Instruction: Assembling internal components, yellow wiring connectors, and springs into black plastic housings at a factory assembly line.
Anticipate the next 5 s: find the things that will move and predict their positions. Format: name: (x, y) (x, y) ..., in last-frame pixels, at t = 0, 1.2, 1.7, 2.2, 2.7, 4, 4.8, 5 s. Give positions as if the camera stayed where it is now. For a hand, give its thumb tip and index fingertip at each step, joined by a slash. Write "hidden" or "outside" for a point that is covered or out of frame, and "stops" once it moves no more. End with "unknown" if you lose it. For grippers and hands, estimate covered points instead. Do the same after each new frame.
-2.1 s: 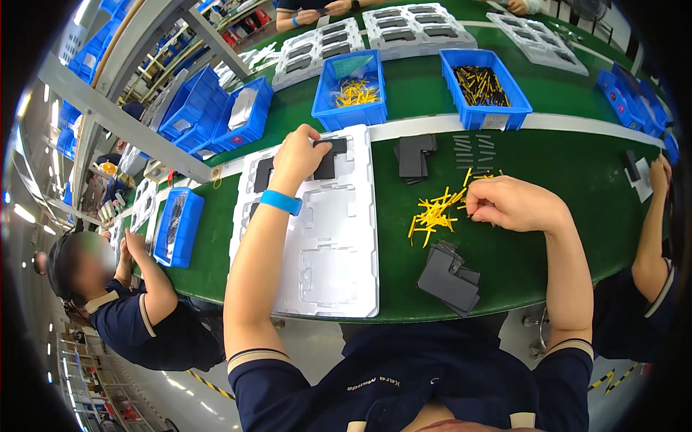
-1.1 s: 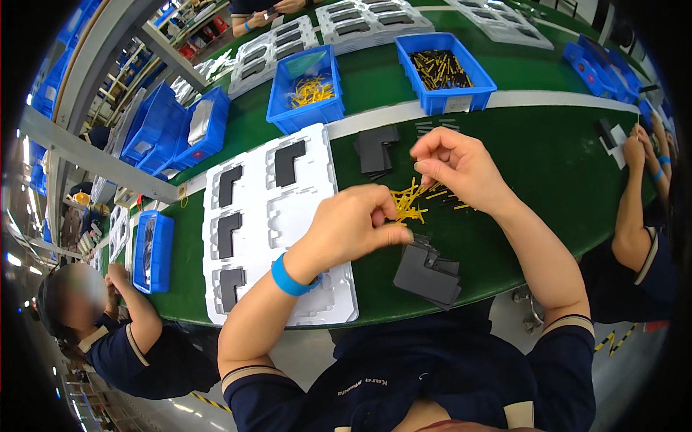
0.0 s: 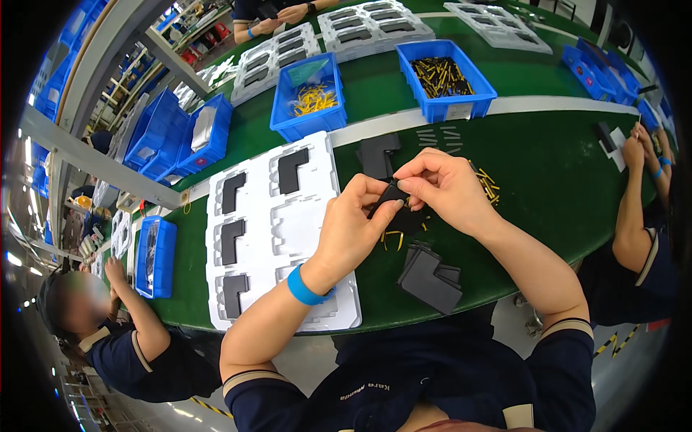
black L-shaped plastic housing: (398, 208) (393, 211) (385, 220) (303, 215) (293, 227) stops
black L-shaped plastic housing: (427, 282) (427, 282) (427, 282) (427, 282) (427, 282) (429, 279) (402, 207) (398, 206)
left hand: (394, 203)/(384, 194) (386, 200)/(383, 175) (380, 196)/(381, 178) (298, 203)/(308, 187) (292, 212)/(282, 207) (405, 295)/(433, 242) (386, 198)/(389, 196) (387, 200)/(387, 199)
right hand: (403, 181)/(399, 179) (399, 184)/(395, 184) (400, 195)/(399, 188) (441, 203)/(443, 195) (436, 181)/(442, 176) (413, 176)/(404, 172) (409, 173)/(404, 169) (403, 179)/(398, 177)

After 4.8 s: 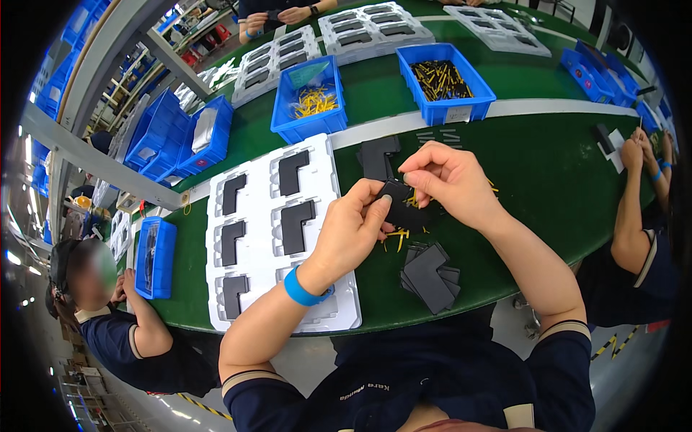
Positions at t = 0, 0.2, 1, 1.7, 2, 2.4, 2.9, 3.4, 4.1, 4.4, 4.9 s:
black L-shaped plastic housing: (401, 208) (397, 207) (393, 213) (378, 212) (374, 212) (379, 216) (386, 212) (388, 214) (288, 295) (296, 295) (307, 310)
left hand: (385, 199)/(389, 197) (387, 201)/(387, 201) (382, 199)/(382, 190) (367, 188)/(374, 166) (364, 185)/(372, 165) (368, 191)/(375, 169) (374, 197)/(367, 162) (377, 199)/(382, 176) (290, 275)/(290, 270) (303, 275)/(290, 268) (369, 212)/(350, 212)
right hand: (408, 174)/(403, 170) (402, 180)/(398, 178) (397, 184)/(396, 185) (396, 182)/(385, 178) (398, 190)/(384, 174) (397, 189)/(394, 177) (391, 182)/(395, 187) (393, 185)/(396, 191) (447, 209)/(449, 201) (442, 190)/(449, 185) (442, 197)/(430, 191)

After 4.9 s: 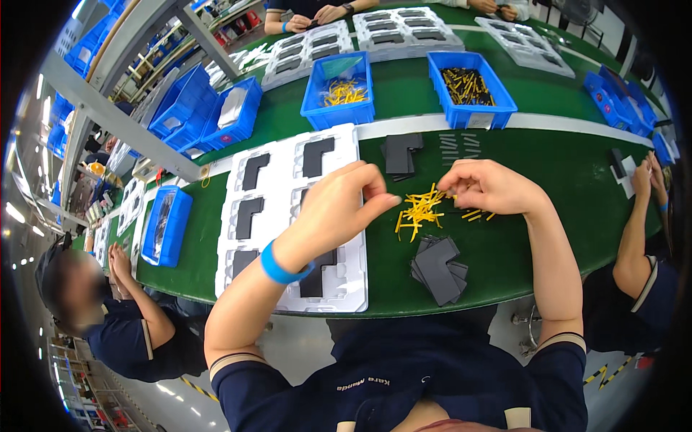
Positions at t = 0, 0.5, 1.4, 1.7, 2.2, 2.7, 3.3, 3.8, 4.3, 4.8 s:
black L-shaped plastic housing: (437, 269) (437, 269) (437, 269) (437, 265) (421, 197) (421, 197) (421, 197) (420, 197) (417, 196) (377, 159)
left hand: (389, 200)/(372, 198) (420, 196)/(414, 192) (437, 233)/(432, 214) (431, 272)/(431, 232) (417, 192)/(416, 182) unknown
right hand: (459, 195)/(448, 189) (451, 193)/(449, 190) (452, 181)/(449, 176) (450, 179)/(448, 174) (443, 164)/(440, 158) (432, 174)/(428, 171) (427, 175)/(428, 179) (426, 169)/(429, 177) (428, 170)/(431, 182) (452, 212)/(452, 206)

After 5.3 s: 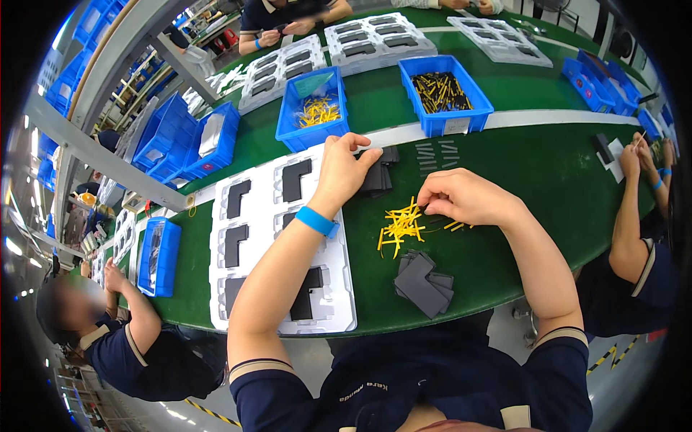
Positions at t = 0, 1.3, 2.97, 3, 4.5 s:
black L-shaped plastic housing: (417, 285) (419, 279) (399, 214) (398, 214) (367, 176)
left hand: (373, 151)/(363, 144) (403, 288)/(426, 243) (393, 205)/(388, 188) (393, 205)/(388, 186) (361, 155)/(365, 142)
right hand: (430, 210)/(432, 205) (422, 182)/(415, 175) (404, 188)/(403, 189) (405, 188)/(403, 190) (440, 217)/(443, 208)

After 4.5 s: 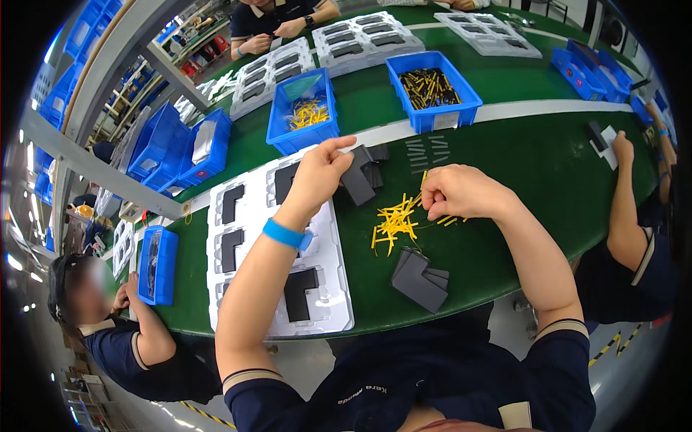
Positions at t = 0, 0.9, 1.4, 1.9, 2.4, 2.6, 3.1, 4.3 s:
black L-shaped plastic housing: (356, 177) (362, 164) stops
black L-shaped plastic housing: (415, 282) (414, 279) (390, 231) (388, 230) (373, 230) (384, 222) (385, 212) (383, 215)
left hand: (349, 156)/(353, 143) (400, 293)/(415, 245) (385, 217)/(396, 193) (384, 207)/(385, 203) (370, 212)/(375, 197) (380, 210)/(379, 185) (380, 205)/(371, 195) (376, 202)/(377, 175)
right hand: (433, 214)/(434, 204) (421, 185)/(412, 178) (415, 181)/(410, 179) (404, 202)/(403, 197) (396, 178)/(391, 170) (398, 182)/(393, 174) (391, 186)/(388, 183) (394, 172)/(392, 190)

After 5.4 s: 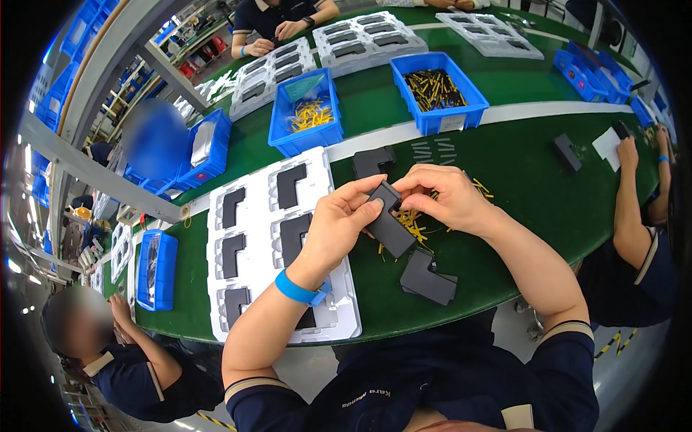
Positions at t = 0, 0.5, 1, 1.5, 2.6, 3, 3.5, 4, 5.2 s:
black L-shaped plastic housing: (387, 222) (363, 184) (382, 163) (369, 166) stops
black L-shaped plastic housing: (425, 279) (425, 279) (425, 279) (432, 275) (396, 237) (398, 240) (408, 233) (421, 211) (397, 212)
left hand: (380, 202)/(383, 177) (353, 175)/(354, 150) (373, 152)/(365, 142) (423, 287)/(431, 240) (406, 206)/(405, 204) (403, 209)/(405, 210) (416, 203)/(407, 184) (424, 189)/(416, 174) (396, 207)/(389, 201)
right hand: (405, 200)/(398, 191) (455, 220)/(451, 209) (459, 199)/(456, 199) (447, 181)/(441, 185) (425, 196)/(422, 191) (429, 199)/(427, 197) (443, 147)/(437, 137) (445, 135)/(438, 123) (402, 188)/(399, 185)

